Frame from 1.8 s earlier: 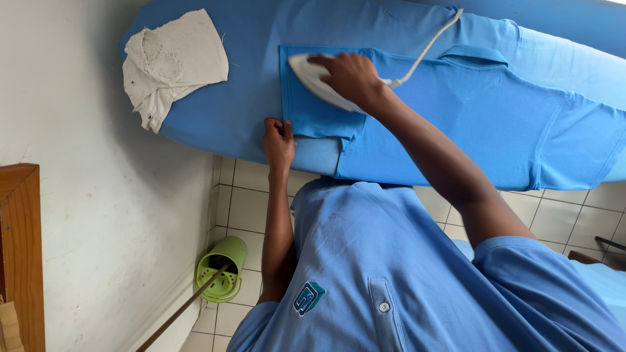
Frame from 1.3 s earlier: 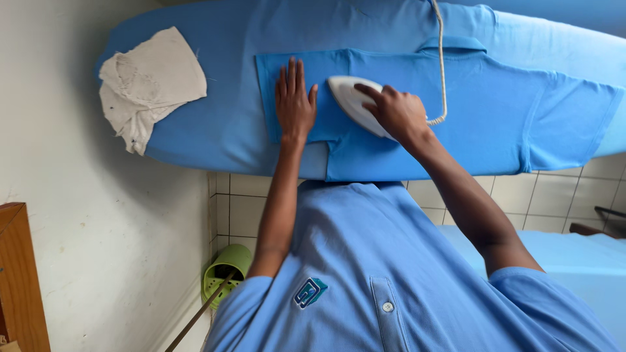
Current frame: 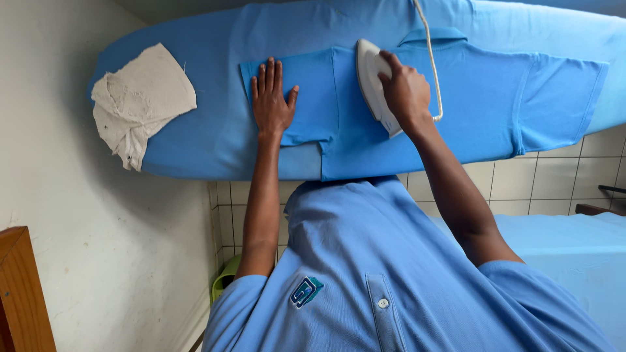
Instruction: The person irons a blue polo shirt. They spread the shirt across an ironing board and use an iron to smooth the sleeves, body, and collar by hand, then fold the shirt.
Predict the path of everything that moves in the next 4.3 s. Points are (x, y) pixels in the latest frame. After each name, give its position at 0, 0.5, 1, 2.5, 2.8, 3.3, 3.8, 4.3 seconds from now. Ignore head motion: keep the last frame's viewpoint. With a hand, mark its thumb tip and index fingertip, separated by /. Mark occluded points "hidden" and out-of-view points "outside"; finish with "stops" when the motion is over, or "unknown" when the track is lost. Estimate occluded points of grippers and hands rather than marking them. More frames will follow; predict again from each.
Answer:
white electric iron: (381, 88) (365, 136) (328, 124) (317, 123) (319, 129) (303, 88) (331, 104) (401, 138)
left hand: (297, 85)/(278, 61) (268, 100)/(251, 84) (286, 143)/(281, 143) (257, 159)/(270, 157) (258, 158)/(271, 158) (265, 155)/(275, 158) (265, 152)/(275, 156) (337, 106)/(322, 83)
right hand: (380, 75)/(382, 51) (361, 138)/(348, 121) (318, 122)/(306, 103) (309, 128)/(294, 110) (316, 138)/(295, 124) (295, 89)/(281, 70) (324, 107)/(308, 90) (398, 143)/(386, 124)

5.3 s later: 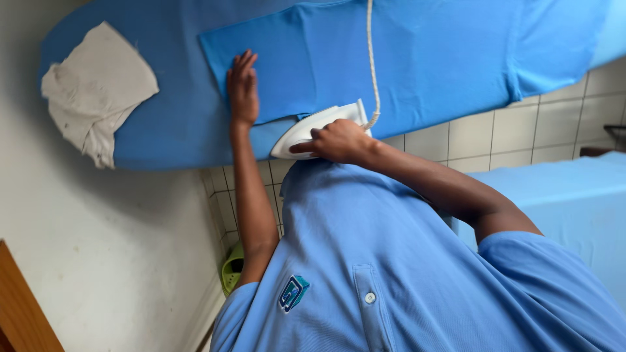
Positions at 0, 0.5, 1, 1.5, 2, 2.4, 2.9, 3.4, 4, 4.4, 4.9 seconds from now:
white electric iron: (321, 132) (392, 120) (447, 68) (492, 22) (518, 100) (549, 70) (608, 29) outside outside outside outside
left hand: (254, 71)/(256, 56) (281, 64)/(261, 46) (315, 68)/(293, 41) (315, 74)/(295, 49) (407, 97)/(385, 77) (409, 100)/(387, 85) (410, 104)/(387, 91) (415, 93)/(426, 83) (440, 97)/(437, 86) (450, 86)/(431, 65) (451, 86)/(432, 64)
right hand: (311, 155)/(289, 148) (383, 131)/(370, 110) (451, 53)/(461, 29) (499, 3)/outside (526, 107)/(518, 86) (565, 62)/(577, 37) outside outside outside outside outside

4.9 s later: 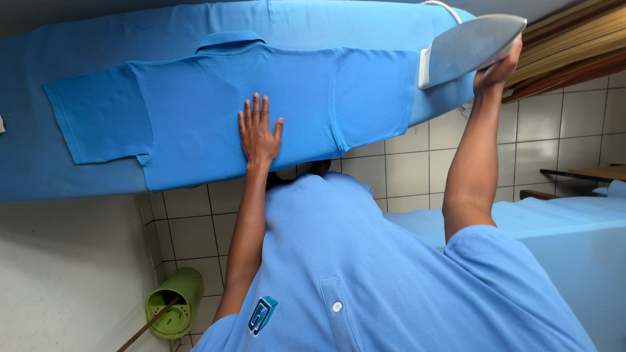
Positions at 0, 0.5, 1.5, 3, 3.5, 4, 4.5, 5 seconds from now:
white electric iron: (471, 51) (438, 52) stops
blue polo shirt with elephant logo: (240, 111) (240, 111) (240, 111) (237, 111) (194, 132) (160, 155) (155, 200) (137, 240)
left hand: (282, 117)/(265, 97) (271, 117)/(256, 97) (152, 114)/(120, 107) (144, 89)/(129, 77) (228, 113)/(245, 122) (196, 168)/(205, 163) (180, 234)/(164, 219) (159, 296)/(153, 269)
right hand: (519, 36)/(498, 23) (559, 72)/(538, 73) (350, 69)/(334, 55) (312, 56)/(321, 47) (234, 164)/(234, 149) (244, 195)/(234, 194) (173, 173)/(161, 173) (136, 277)/(93, 287)

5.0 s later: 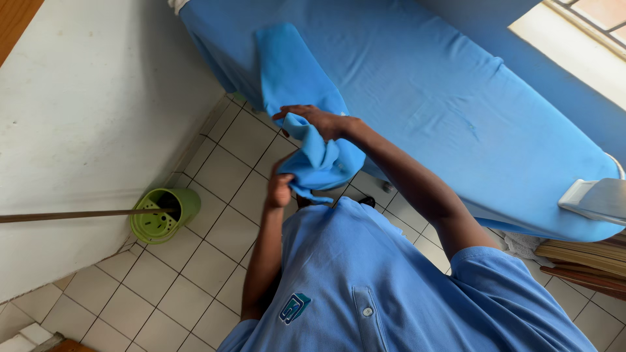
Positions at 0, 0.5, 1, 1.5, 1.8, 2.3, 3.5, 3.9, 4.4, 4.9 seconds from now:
blue polo shirt with elephant logo: (308, 122) (244, 171) (270, 149) (320, 154) (361, 180) (398, 204) (454, 209) (431, 126) (437, 122) (429, 122)
left hand: (290, 175)/(299, 153) (165, 176)/(180, 174) (196, 123)/(204, 118) (234, 114)/(243, 112) (272, 127)/(270, 125) (305, 139)/(311, 135) (336, 94)/(322, 74) (410, 7)/outside (357, 82)/(348, 62) (347, 50)/(346, 19)
right hand: (302, 146)/(276, 122) (299, 166)/(293, 151) (337, 179)/(340, 175) (401, 205)/(398, 194) (456, 221)/(455, 211) (495, 261)/(499, 253) (618, 301)/outside (549, 129)/(571, 119) (536, 179)/(549, 174) (535, 201)/(556, 195)

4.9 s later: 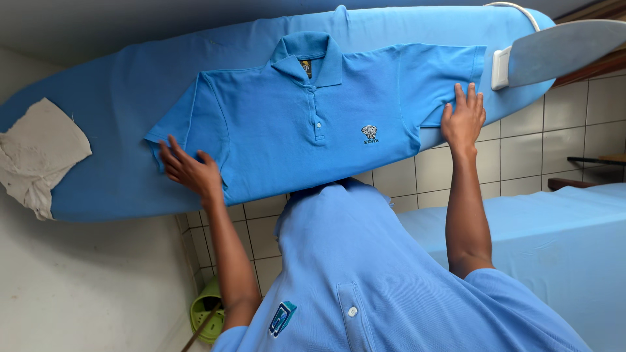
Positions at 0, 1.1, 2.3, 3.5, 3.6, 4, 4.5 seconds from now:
blue polo shirt with elephant logo: (315, 125) (295, 118) (298, 120) (298, 120) (298, 120) (298, 120) (303, 111)
left hand: (200, 150)/(172, 137) (141, 114)/(127, 114) (255, 93)/(232, 76) (224, 134)/(197, 122) (217, 140)/(189, 128) (222, 183)/(203, 175) (222, 197)/(214, 194)
right hand: (447, 105)/(459, 86) (460, 126)/(450, 123) (421, 71)/(440, 49) (410, 99)/(414, 78) (412, 99)/(415, 78) (420, 134)/(428, 128) (388, 152)/(390, 141)

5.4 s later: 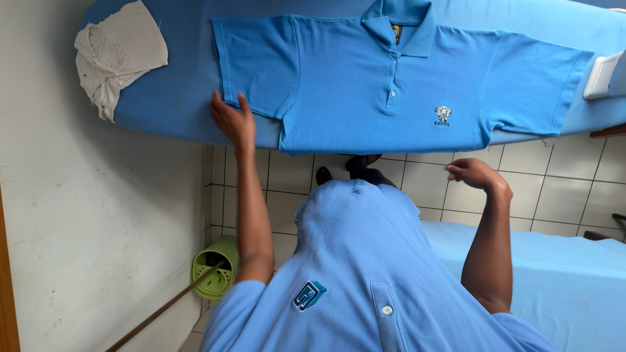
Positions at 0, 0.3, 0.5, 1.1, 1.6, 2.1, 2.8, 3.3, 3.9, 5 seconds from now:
blue polo shirt with elephant logo: (389, 93) (387, 89) (387, 84) (378, 77) stops
left hand: (241, 93)/(217, 92) (233, 64)/(220, 66) (230, 66)/(226, 69) (334, 57)/(322, 29) (336, 39)/(323, 12) (338, 49)/(329, 20) (340, 43)/(329, 14) (336, 34)/(332, 20) (355, 40)/(358, 37) (263, 10)/outside
right hand: (453, 164)/(453, 167) (418, 123)/(409, 123) (405, 106)/(396, 103) (400, 92)/(393, 95) (409, 67)/(407, 65) (357, 36)/(367, 3) (357, 38)/(349, 21) (353, 46)/(350, 42) (360, 33)/(364, 23) (397, 50)/(405, 28)

